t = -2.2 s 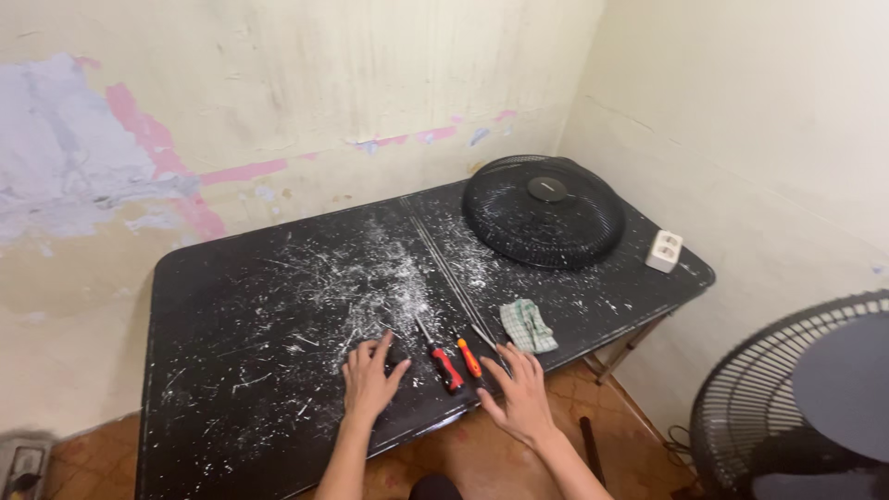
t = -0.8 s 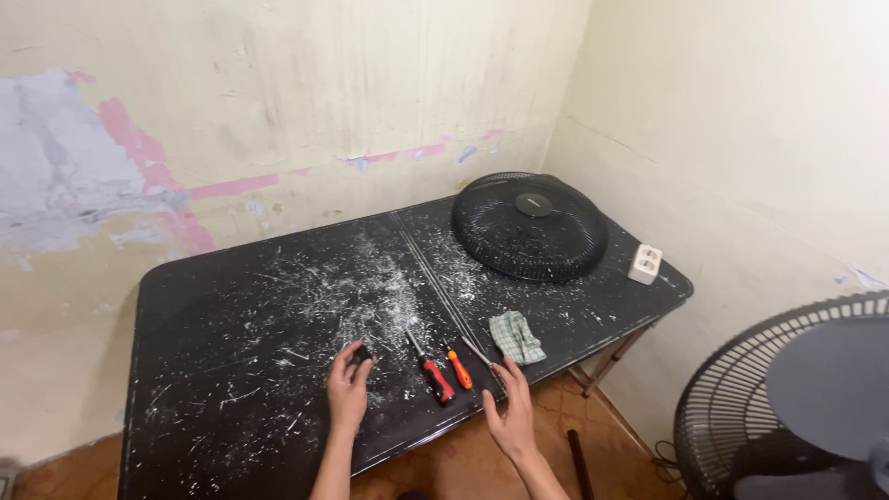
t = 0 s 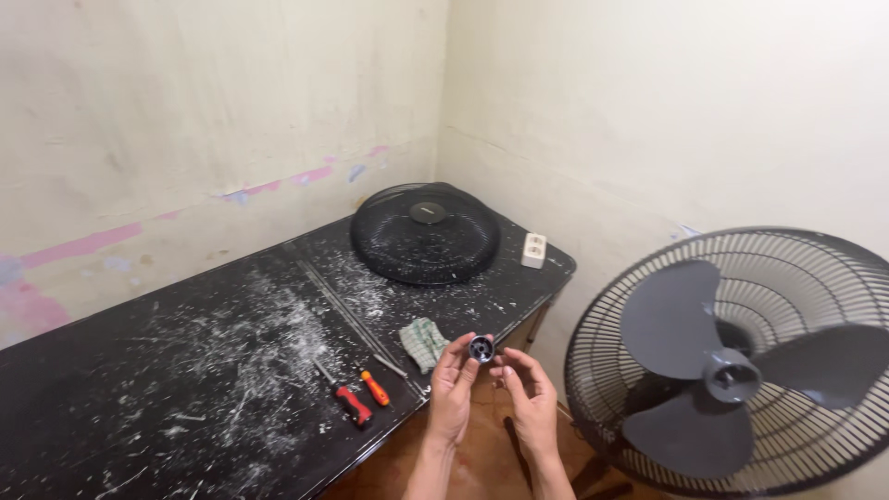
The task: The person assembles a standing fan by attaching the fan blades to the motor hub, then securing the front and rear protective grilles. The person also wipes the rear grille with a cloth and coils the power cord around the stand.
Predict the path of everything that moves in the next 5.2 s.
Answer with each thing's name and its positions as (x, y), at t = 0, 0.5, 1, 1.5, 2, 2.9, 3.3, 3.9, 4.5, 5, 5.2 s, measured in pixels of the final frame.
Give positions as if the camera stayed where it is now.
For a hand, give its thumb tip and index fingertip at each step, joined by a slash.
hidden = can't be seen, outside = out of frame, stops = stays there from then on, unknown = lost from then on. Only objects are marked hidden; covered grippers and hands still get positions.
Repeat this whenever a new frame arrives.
black round blade cap nut: (481, 349) (584, 373) (636, 394) (734, 427) (750, 428) (756, 424) (746, 396) (729, 376) stops
left hand: (476, 359)/(476, 336) (583, 382)/(579, 362) (621, 405)/(612, 376) (586, 362)/(587, 361) (685, 262)/(677, 212) (661, 281)/(652, 259) stops
right hand: (508, 371)/(506, 352) (597, 390)/(597, 372) (643, 407)/(640, 380) (746, 445)/(742, 417) (765, 447)/(758, 423) (770, 441)/(769, 423) (731, 402)/(752, 381) (716, 384)/(739, 370) (718, 391)/(736, 370) (710, 384)/(739, 376) (715, 388)/(734, 368)

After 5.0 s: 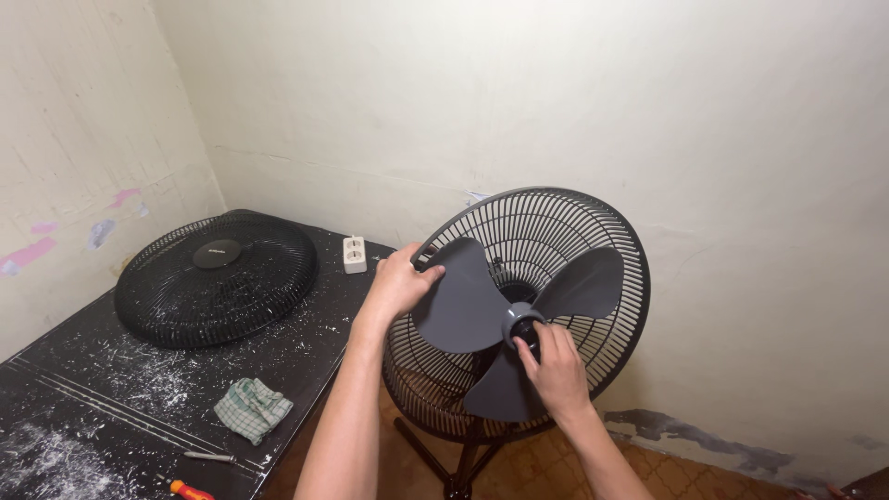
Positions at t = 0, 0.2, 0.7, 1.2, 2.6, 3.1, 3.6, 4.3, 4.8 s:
black round blade cap nut: (525, 331) (524, 329) (527, 333) (531, 339) (547, 350) (534, 341) (543, 350) (525, 354) (517, 339)
left hand: (441, 271)/(433, 253) (442, 271)/(434, 254) (442, 273)/(432, 254) (444, 274)/(436, 255) (446, 275)/(439, 261) (444, 274)/(437, 259) (444, 275)/(431, 259) (428, 270)/(416, 259) (429, 275)/(415, 259)
right hand: (518, 343)/(536, 326) (522, 344)/(530, 320) (522, 348)/(523, 325) (520, 345)/(539, 326) (536, 356)/(557, 345) (524, 348)/(541, 333) (535, 357)/(548, 337) (514, 366)/(524, 344) (508, 350)/(521, 330)

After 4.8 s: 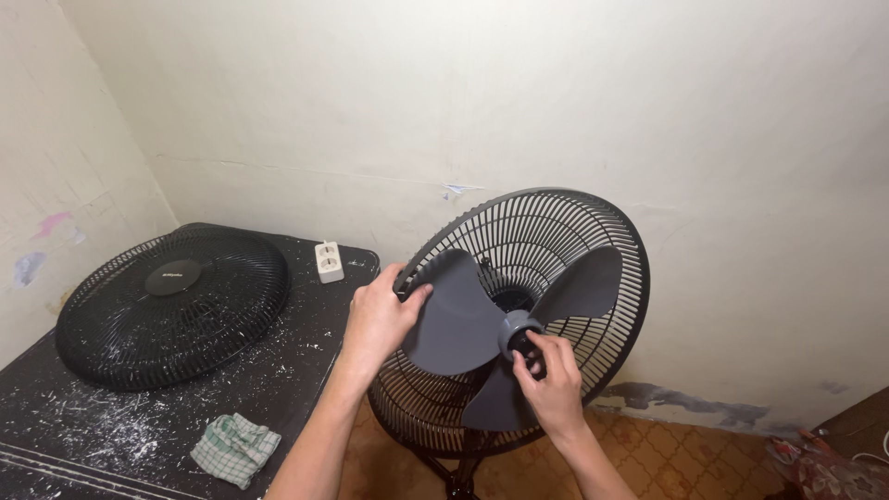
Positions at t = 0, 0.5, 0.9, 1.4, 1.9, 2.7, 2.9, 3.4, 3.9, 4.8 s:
gray three-blade fan propeller: (518, 332) (518, 332) (518, 332) (518, 332) (518, 332) (518, 349) (521, 340) (524, 337) (532, 344) (532, 344)
left hand: (428, 289)/(408, 271) (430, 289)/(407, 269) (429, 289)/(408, 271) (429, 293)/(409, 276) (434, 292)/(406, 276) (430, 297)/(398, 274) (443, 312)/(390, 260) (458, 292)/(436, 272) (456, 293)/(438, 275) (458, 297)/(437, 287)
right hand: (517, 355)/(528, 332) (519, 357)/(527, 333) (527, 363)/(521, 338) (522, 367)/(539, 343) (520, 355)/(528, 335) (519, 363)/(528, 342) (518, 353)/(532, 338) (518, 348)/(535, 339) (527, 360)/(539, 335) (522, 353)/(547, 345)

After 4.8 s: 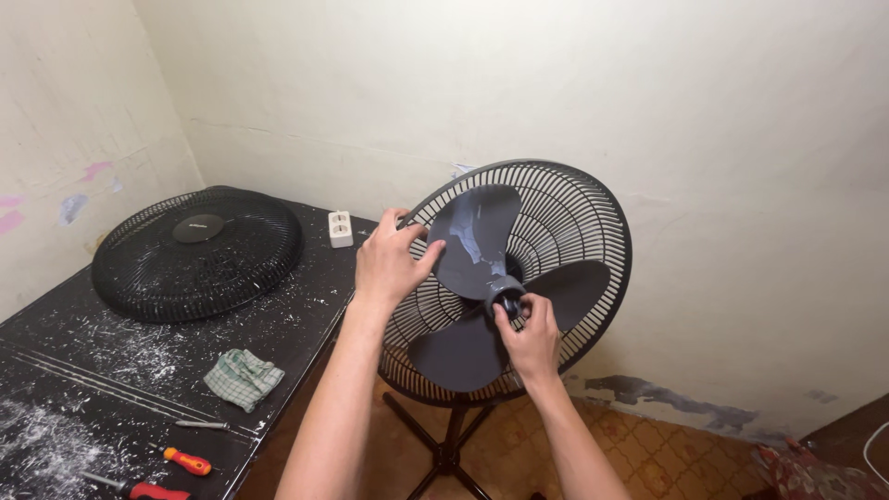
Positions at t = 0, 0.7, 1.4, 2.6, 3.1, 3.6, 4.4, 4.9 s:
black round blade cap nut: (511, 306) (539, 318) (518, 313) (508, 293) (505, 289) (500, 292) (470, 311) (473, 312)
gray three-blade fan propeller: (504, 296) (504, 296) (504, 296) (504, 286) (503, 282) (500, 285) (474, 303) (475, 304)
black standing fan with rear grille: (499, 281) (499, 281) (499, 281) (495, 274) (489, 274) (483, 277) (464, 288) (468, 289)
left hand: (440, 245)/(423, 236) (440, 247)/(421, 239) (442, 246)/(424, 240) (486, 306)/(493, 291) (497, 307)/(510, 290) (494, 306)/(508, 287) (477, 321)/(467, 302) (484, 320)/(465, 306)
right hand: (497, 309)/(521, 304) (540, 324)/(553, 310) (513, 323)/(525, 304) (514, 303)/(512, 283) (530, 300)/(527, 282) (593, 292)/(593, 283) (588, 347)/(594, 338) (590, 347)/(594, 340)

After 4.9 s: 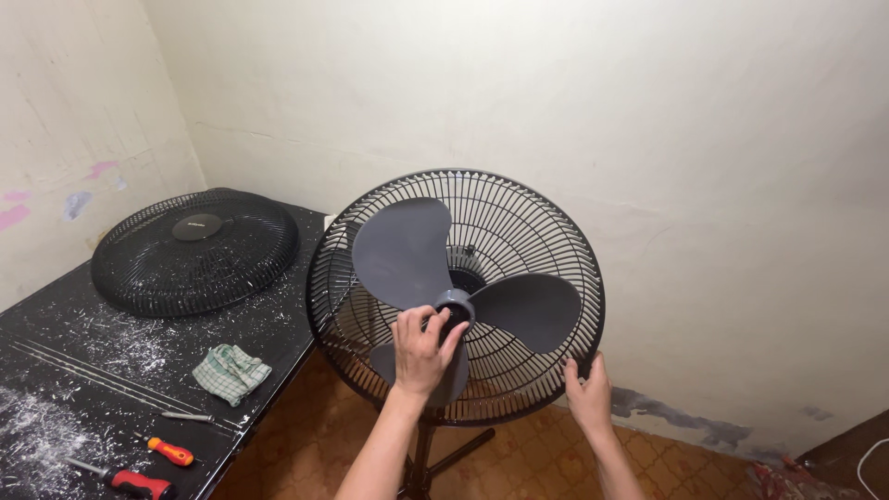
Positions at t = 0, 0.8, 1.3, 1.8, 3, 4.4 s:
left hand: (463, 325)/(445, 311) (457, 331)/(449, 315) (462, 330)/(463, 312) (463, 332)/(468, 310) (463, 331)/(456, 309) (462, 334)/(453, 311)
right hand: (571, 359)/(576, 352) (574, 364)/(579, 355) (577, 360)/(585, 347) (575, 346)/(567, 338) (571, 354)/(565, 347) (581, 231)/(595, 194)

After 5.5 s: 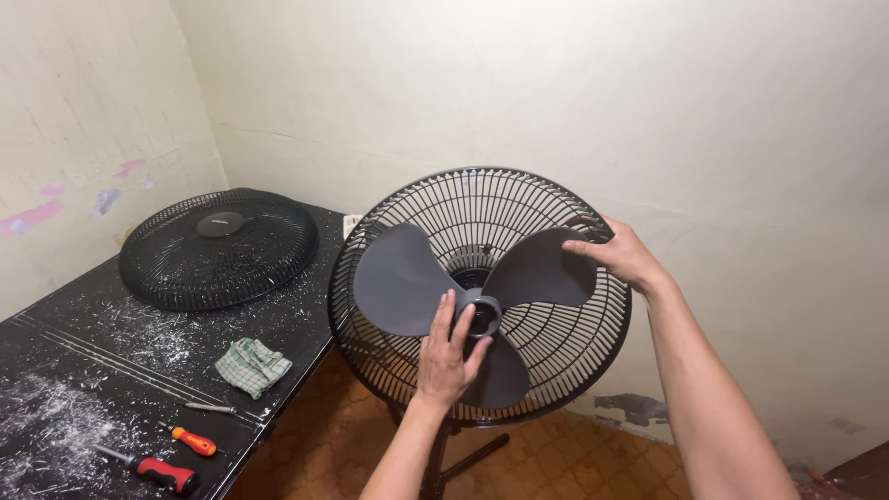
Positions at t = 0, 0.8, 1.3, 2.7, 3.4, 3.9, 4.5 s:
left hand: (488, 341)/(468, 304) (477, 352)/(472, 330) (475, 341)/(482, 306) (468, 338)/(491, 315) (477, 340)/(493, 318) (471, 337)/(492, 313) (478, 333)/(482, 312)
right hand: (565, 246)/(567, 231) (570, 247)/(572, 237) (574, 247)/(575, 236) (574, 254)/(572, 235) (566, 267)/(568, 232) (569, 260)/(575, 234) (568, 258)/(572, 238)

